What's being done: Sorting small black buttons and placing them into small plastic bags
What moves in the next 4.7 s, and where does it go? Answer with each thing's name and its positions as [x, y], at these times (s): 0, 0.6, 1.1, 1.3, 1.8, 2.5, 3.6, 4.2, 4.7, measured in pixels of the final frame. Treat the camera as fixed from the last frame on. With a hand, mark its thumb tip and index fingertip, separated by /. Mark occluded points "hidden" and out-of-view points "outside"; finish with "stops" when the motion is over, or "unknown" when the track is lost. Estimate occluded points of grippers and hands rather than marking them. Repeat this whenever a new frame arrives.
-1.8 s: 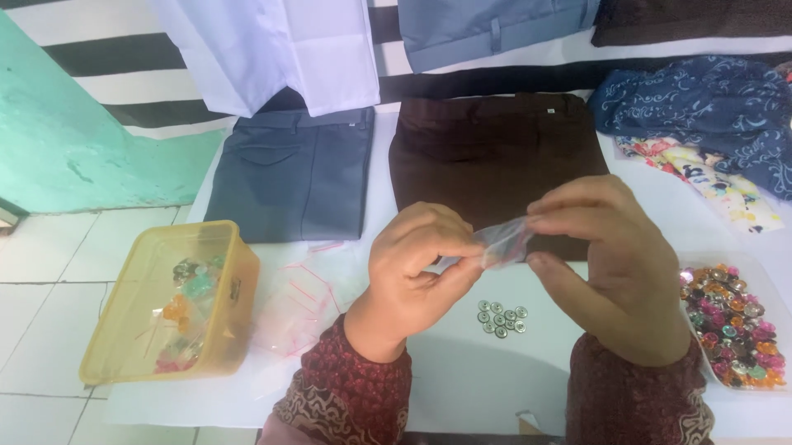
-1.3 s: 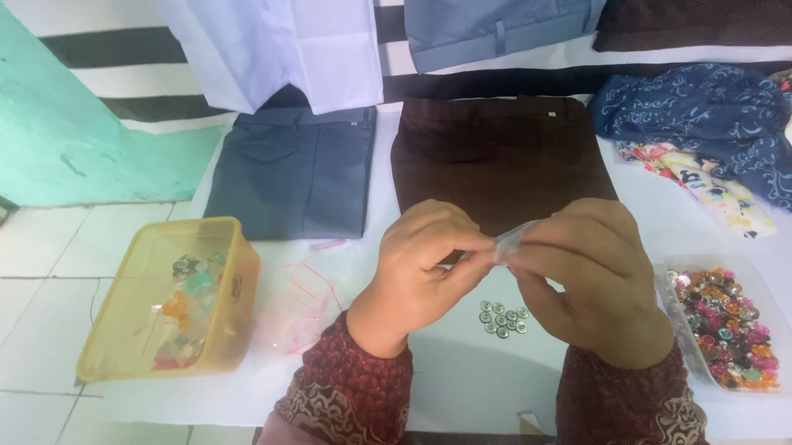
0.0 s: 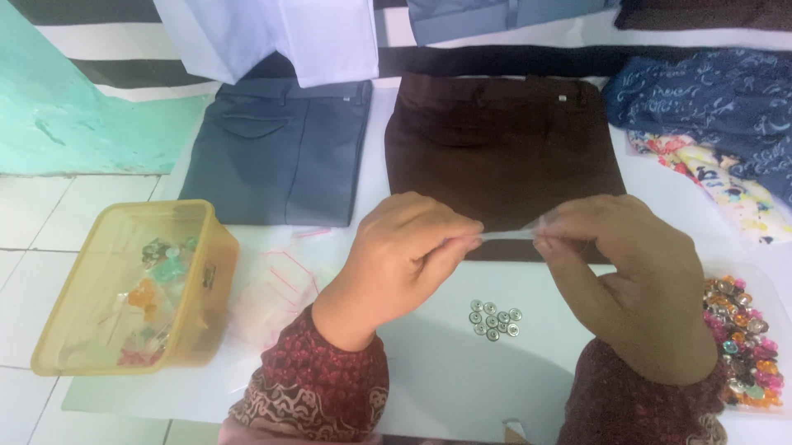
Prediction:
small clear zip bag with red seal: [507, 234] [485, 208] [485, 226] [487, 236] [492, 236] [488, 246] [427, 290] [429, 304] [428, 304]
left hand: [476, 236]/[475, 233] [494, 218]/[491, 183] [485, 215]/[489, 192] [487, 228]/[495, 201] [509, 251]/[505, 212] [504, 257]/[500, 221] [447, 304]/[441, 266] [452, 325]/[446, 285] [451, 322]/[447, 285]
right hand: [545, 232]/[544, 235] [523, 241]/[505, 203] [520, 241]/[490, 233] [530, 243]/[488, 245] [526, 248]/[490, 236] [519, 260]/[493, 247] [493, 305]/[484, 292] [488, 346]/[474, 321] [482, 330]/[481, 330]

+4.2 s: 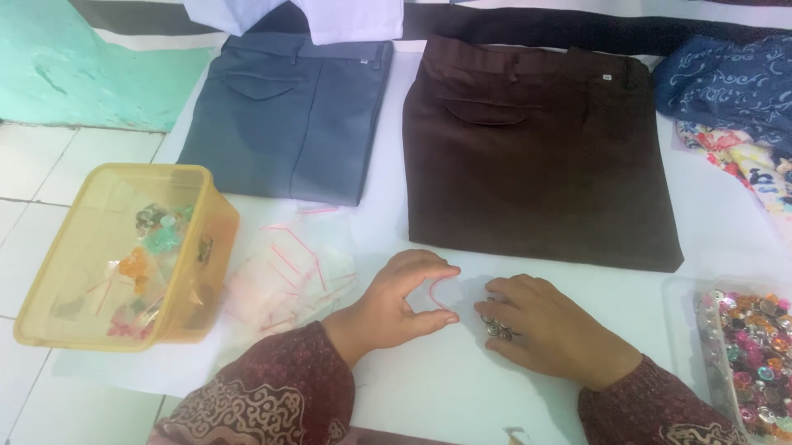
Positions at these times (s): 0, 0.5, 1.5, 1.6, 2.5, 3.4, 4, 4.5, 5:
small clear zip bag with red seal: [433, 293] [431, 293] [472, 324] [465, 315] [449, 298] [463, 327] [449, 313] [451, 309] [448, 305]
small bunch of dark shiny buttons: [500, 329] [501, 320] [505, 298] [494, 292] hidden hidden hidden hidden hidden
left hand: [455, 317]/[454, 274] [454, 314]/[455, 274] [498, 356]/[502, 305] [487, 345]/[491, 293] [469, 323]/[471, 275] [485, 360]/[489, 311] [469, 336]/[475, 294] [470, 333]/[476, 288] [470, 329]/[474, 279]
right hand: [492, 342]/[480, 313] [488, 325]/[487, 324] [505, 328]/[499, 322] [522, 314]/[518, 305] [499, 306]/[497, 304] [487, 341]/[481, 339] [500, 324]/[505, 309] [503, 327]/[508, 329] [513, 312]/[511, 303]

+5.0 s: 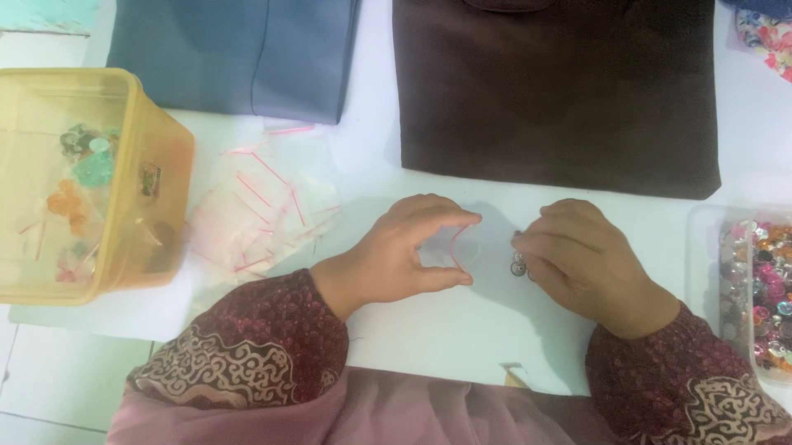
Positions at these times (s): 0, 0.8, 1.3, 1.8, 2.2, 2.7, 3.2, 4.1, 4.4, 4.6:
small clear zip bag with red seal: [448, 248] [451, 251] [452, 252] [459, 256] [455, 251] [457, 254] [459, 259] [458, 259] [460, 262] [455, 255]
small dark round button: hidden hidden hidden [553, 272] [553, 272] [553, 272] [553, 272] [529, 254] hidden hidden
left hand: [472, 274]/[479, 219] [476, 283]/[480, 225] [478, 283]/[484, 227] [480, 289]/[489, 233] [478, 288]/[486, 226] [478, 289]/[486, 230] [483, 293]/[491, 236] [479, 292]/[491, 237] [482, 298]/[492, 241] [477, 290]/[488, 232]
right hand: [521, 254]/[519, 245] [524, 265]/[518, 262] [532, 250]/[522, 250] [563, 223]/[561, 228] [536, 256]/[539, 253] [531, 239]/[532, 244] [571, 229]/[567, 225] [537, 266]/[531, 260] [530, 267]/[509, 257] [533, 272]/[532, 261]

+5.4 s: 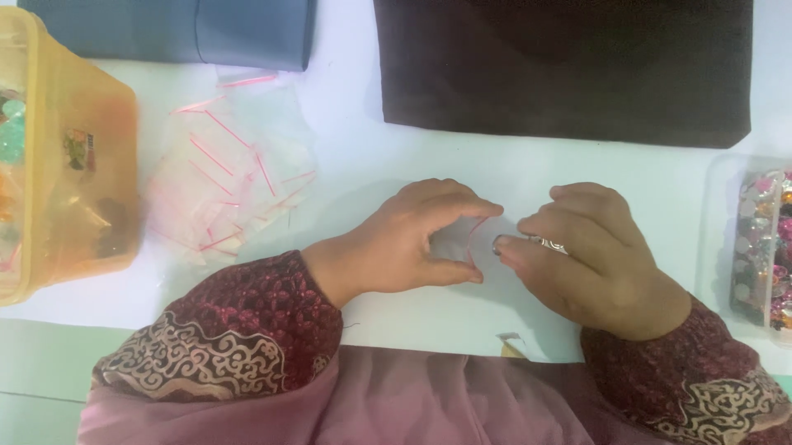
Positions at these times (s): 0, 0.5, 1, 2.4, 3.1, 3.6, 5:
small clear zip bag with red seal: [459, 240] [449, 230] [456, 235] [458, 243] [448, 232] [598, 215] [554, 176]
small dark round button: [542, 232] [542, 232] [542, 232] [542, 232] [659, 234] outside hidden
left hand: [484, 278]/[498, 216] [474, 269]/[487, 203] [481, 272]/[492, 207] [486, 285]/[499, 219] [475, 272]/[485, 204] [611, 301]/[690, 148] [537, 125]/[520, 125]
right hand: [513, 248]/[509, 249] [559, 232]/[555, 232] [530, 246]/[530, 239] [553, 240]/[559, 239] [547, 249]/[555, 269] outside outside

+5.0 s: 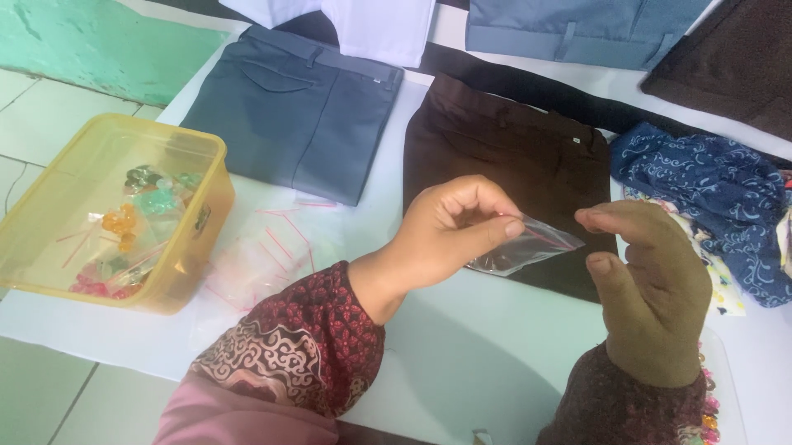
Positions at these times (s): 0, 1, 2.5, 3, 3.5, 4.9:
small clear zip bag with red seal: [522, 245] [555, 248] [561, 246] [548, 221] [548, 226] [475, 260]
left hand: [516, 226]/[510, 225] [528, 248]/[534, 242] [521, 242]/[529, 245] [526, 255]/[532, 223] [528, 246]/[534, 221] [471, 283]/[471, 269]
right hand: [597, 251]/[591, 221] [605, 230]/[604, 239] [569, 242]/[584, 245] [535, 280]/[561, 227] [540, 261]/[560, 226] [476, 282]/[486, 269]

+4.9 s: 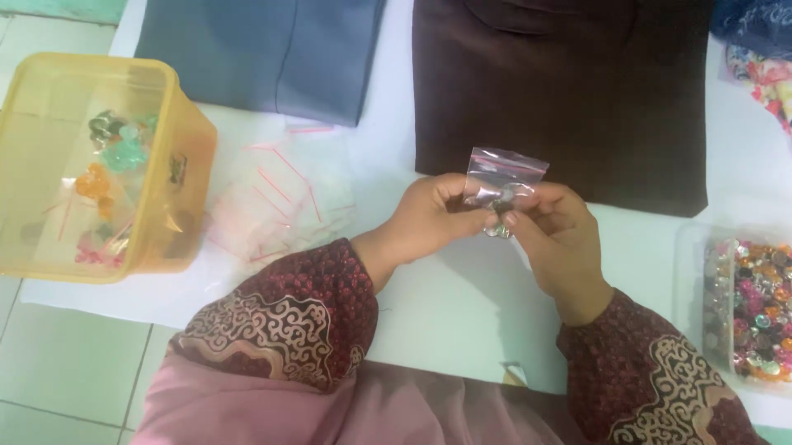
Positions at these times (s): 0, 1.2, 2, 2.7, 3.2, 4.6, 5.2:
small clear zip bag with red seal: [504, 189] [519, 193] [530, 185] [522, 175] [528, 178] [525, 190] [524, 194]
left hand: [499, 219]/[498, 201] [500, 210]/[504, 198] [510, 225]/[513, 198] [511, 225]/[512, 192] [510, 228]/[510, 200] [498, 210]/[504, 199] [498, 206]/[507, 194]
right hand: [505, 216]/[519, 200] [514, 214]/[527, 194] [523, 204]/[518, 196] [510, 231]/[536, 182] [515, 233]/[545, 185] [520, 226]/[532, 201] [523, 209]/[529, 205]

